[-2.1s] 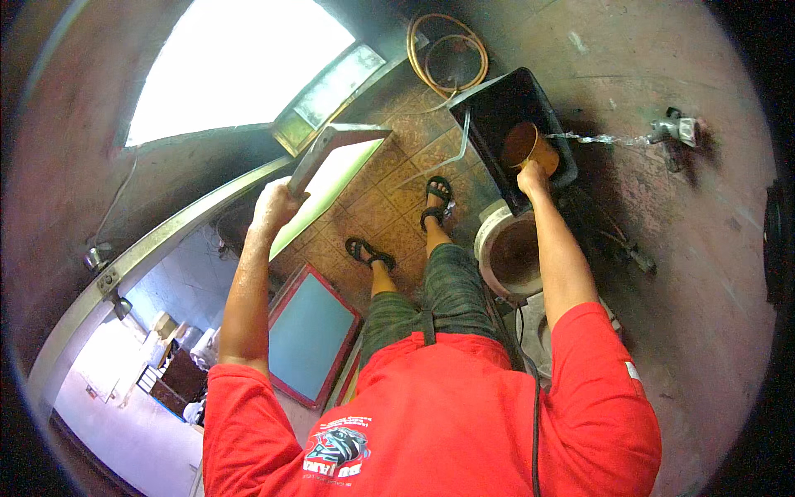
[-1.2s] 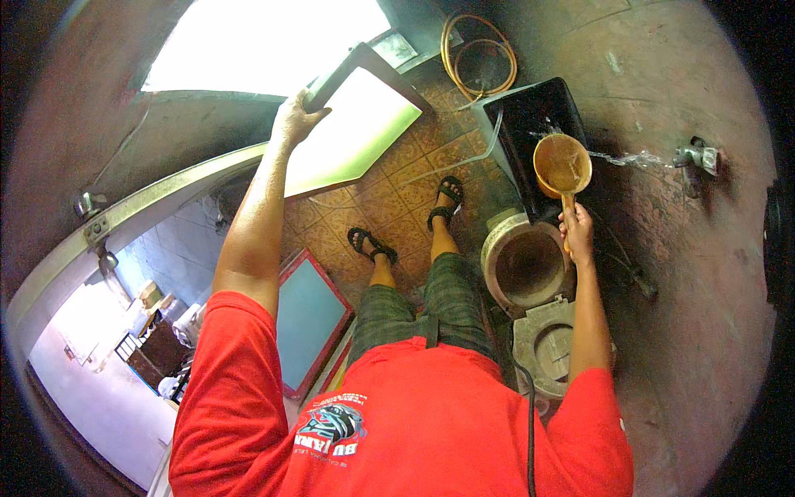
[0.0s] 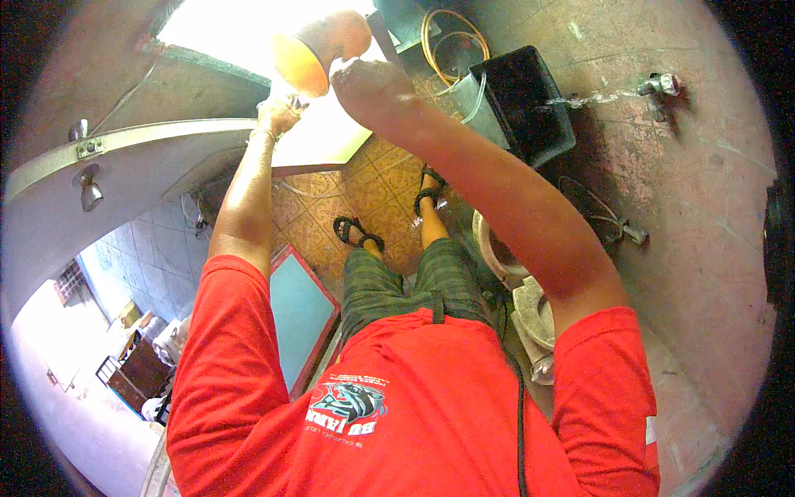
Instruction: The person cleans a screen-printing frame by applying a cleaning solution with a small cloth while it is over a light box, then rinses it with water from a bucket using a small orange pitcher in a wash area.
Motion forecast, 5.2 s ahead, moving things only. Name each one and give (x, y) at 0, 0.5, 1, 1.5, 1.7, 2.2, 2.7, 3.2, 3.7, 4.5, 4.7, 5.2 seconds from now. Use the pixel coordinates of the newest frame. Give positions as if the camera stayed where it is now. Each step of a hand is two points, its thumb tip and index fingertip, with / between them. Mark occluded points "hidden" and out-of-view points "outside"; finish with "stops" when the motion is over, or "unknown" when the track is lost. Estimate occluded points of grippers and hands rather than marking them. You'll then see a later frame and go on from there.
screen-printing frame with pale green mesh: (328, 124) (349, 109) (333, 116) (352, 102) (372, 96) (377, 123) (383, 135) (384, 146) (377, 155) (373, 158) stops
small orange pitcher: (320, 50) (376, 17) (324, 32) (549, 106) (549, 128) (518, 117) (531, 116) (559, 123) (470, 119) (448, 122) (450, 121) (405, 156)
left hand: (303, 105)/(304, 85) (315, 108)/(307, 93) (309, 98)/(305, 94) (325, 113)/(318, 107) (338, 125)/(325, 124) (361, 163)/(353, 155) (394, 194)/(381, 185) (404, 202)/(391, 191) (401, 203)/(402, 194) (407, 204)/(408, 196) (407, 203)/(408, 196) (407, 194)/(408, 187)
right hand: (352, 85)/(353, 82) (413, 42)/(413, 35) (369, 75)/(369, 70) (556, 135)/(555, 144) (555, 149)/(554, 161) (525, 134)/(530, 121) (545, 139)/(543, 147) (586, 158)/(583, 162) (518, 133)/(517, 127) (501, 140)/(498, 139) (505, 142)/(500, 139) (464, 169)/(459, 165)

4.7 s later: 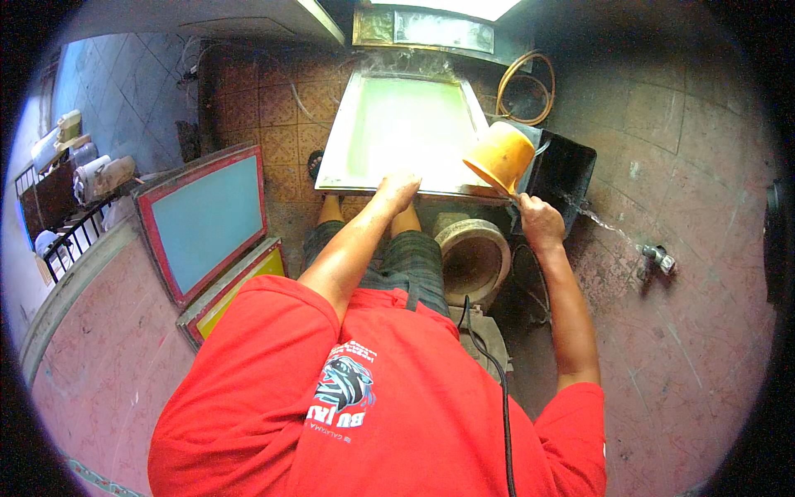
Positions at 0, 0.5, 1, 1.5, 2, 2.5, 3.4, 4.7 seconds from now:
screen-printing frame with pale green mesh: (406, 132) (404, 130) (417, 135) (434, 120) (429, 120) (421, 126) (410, 129) (424, 133)
small orange pitcher: (499, 157) (444, 156) (561, 204) (546, 210) (558, 191) (551, 183) (514, 158) (542, 178)
left hand: (405, 188)/(410, 183) (413, 183)/(417, 177) (403, 191)/(408, 183) (400, 174)/(413, 159) (396, 172)/(408, 155) (399, 182)/(407, 173) (407, 185)/(412, 177) (395, 194)/(405, 182)
right hand: (529, 207)/(526, 201) (485, 203)/(483, 197) (556, 233)/(553, 236) (536, 210)/(539, 203) (553, 224)/(546, 225) (565, 234)/(569, 224) (544, 210)/(540, 201) (543, 204)/(537, 206)

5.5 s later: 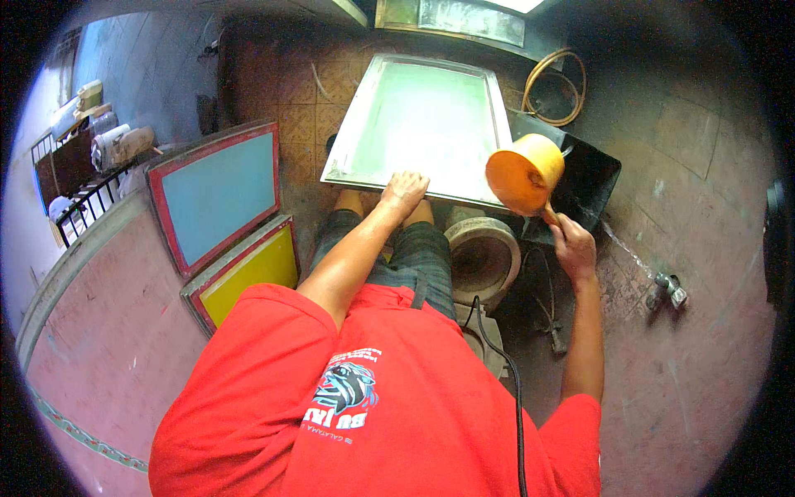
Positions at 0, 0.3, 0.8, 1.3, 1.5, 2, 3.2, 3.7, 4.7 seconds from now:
screen-printing frame with pale green mesh: (425, 128) (410, 120) (416, 127) (430, 109) (429, 96) (467, 40) outside (501, 16) (464, 60)
small orange pitcher: (524, 174) (436, 146) (479, 161) (551, 140) (537, 102) (629, 144) (572, 234) (560, 204) (594, 223)
left hand: (417, 189)/(420, 183) (420, 189)/(421, 186) (418, 188)/(420, 182) (413, 154)/(421, 142) (418, 116)/(424, 111) (432, 13)/(439, 0) outside outside (435, 38)/(428, 22)
right hand: (556, 227)/(558, 216) (479, 190)/(485, 185) (519, 209)/(521, 207) (553, 207)/(561, 198) (542, 184)/(549, 173) (593, 198)/(593, 197) (550, 266)/(546, 263) (552, 207)/(552, 205) (581, 270)/(575, 263)

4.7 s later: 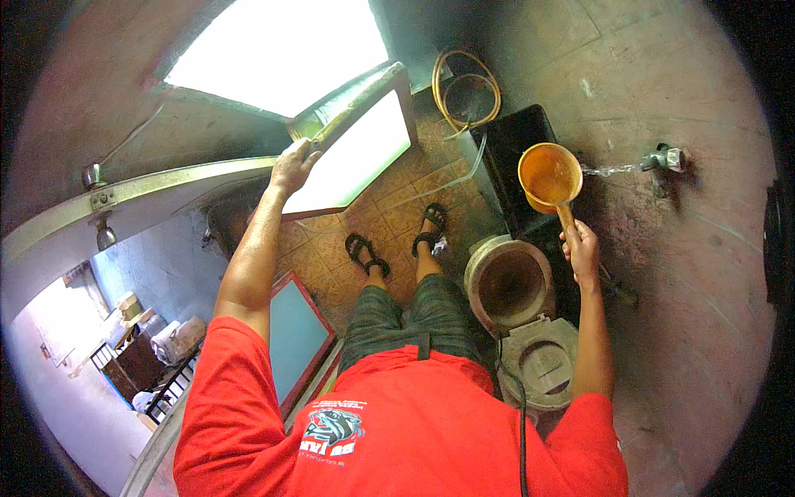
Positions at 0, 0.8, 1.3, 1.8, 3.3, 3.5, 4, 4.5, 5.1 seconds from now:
screen-printing frame with pale green mesh: (352, 149) (328, 159) (329, 157) (343, 142) (311, 75) (312, 64) (313, 54) (306, 50) (306, 50)
small orange pitcher: (549, 176) (348, 111) (296, 111) (359, 71) (543, 197) (539, 198) (538, 203) (532, 191) (534, 190)
left hand: (319, 153)/(309, 144) (298, 143)/(294, 129) (291, 142)/(296, 131) (295, 144)/(295, 129) (238, 81)/(238, 72) (242, 67)/(241, 61) (236, 43)/(228, 30) (272, 159)/(255, 139) (287, 348)/(281, 342)
right hand: (569, 226)/(562, 224) (367, 149)/(378, 147) (330, 156)/(333, 148) (385, 111)/(390, 103) (542, 243)/(538, 244) (538, 244)/(535, 245) (539, 244)/(536, 246) (532, 222)/(530, 223) (534, 209)/(536, 208)

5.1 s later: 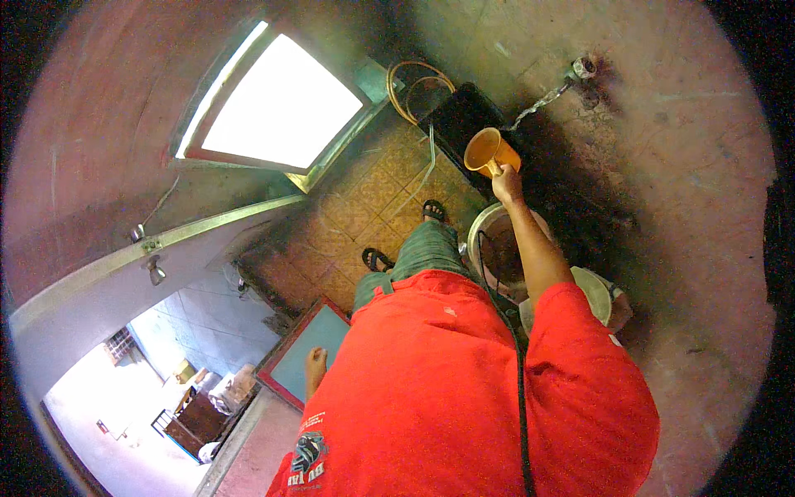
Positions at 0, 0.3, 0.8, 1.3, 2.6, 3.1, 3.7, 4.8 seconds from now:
small orange pitcher: (492, 153) (494, 140) (332, 215) (270, 262) (308, 261) (363, 259) (407, 270) (415, 258)
left hand: (326, 350)/(321, 348) (324, 294)/(316, 286) (302, 266)/(321, 257) (309, 260)/(318, 260) (306, 294)/(308, 290) (341, 271)/(343, 267) (394, 267)/(395, 266) (333, 208)/(321, 197)
right hand: (497, 168)/(500, 168) (507, 184)/(508, 176) (399, 261)/(377, 244) (324, 292)/(313, 281) (494, 99)/(497, 72) (364, 282)/(368, 238) (414, 278)/(395, 254) (414, 261)/(407, 258)

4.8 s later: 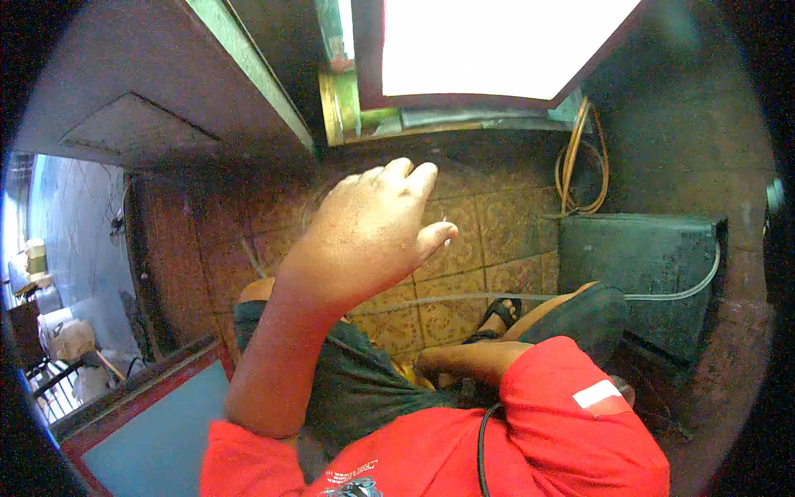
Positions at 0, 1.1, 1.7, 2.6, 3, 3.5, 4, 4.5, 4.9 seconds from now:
spray hose with brass nozzle: (547, 217) (547, 217) (538, 203) (586, 172) (614, 130) (654, 145) (659, 174) stops
left hand: (442, 229)/(419, 171) (448, 246)/(436, 180) (376, 312)/(362, 254) (470, 220)/(453, 183) (558, 172)/(543, 140) (589, 180)/(573, 170) (624, 120)/(617, 133) (637, 141)/(636, 155) (645, 141)/(632, 152)
right hand: (409, 378)/(395, 364) (605, 168)/(596, 167) (534, 195)/(529, 196) (572, 167)/(566, 165) (584, 126)/(576, 128) (657, 111)/(645, 112) (649, 154)/(636, 149) (648, 166)/(641, 154) (643, 154)/(635, 149)

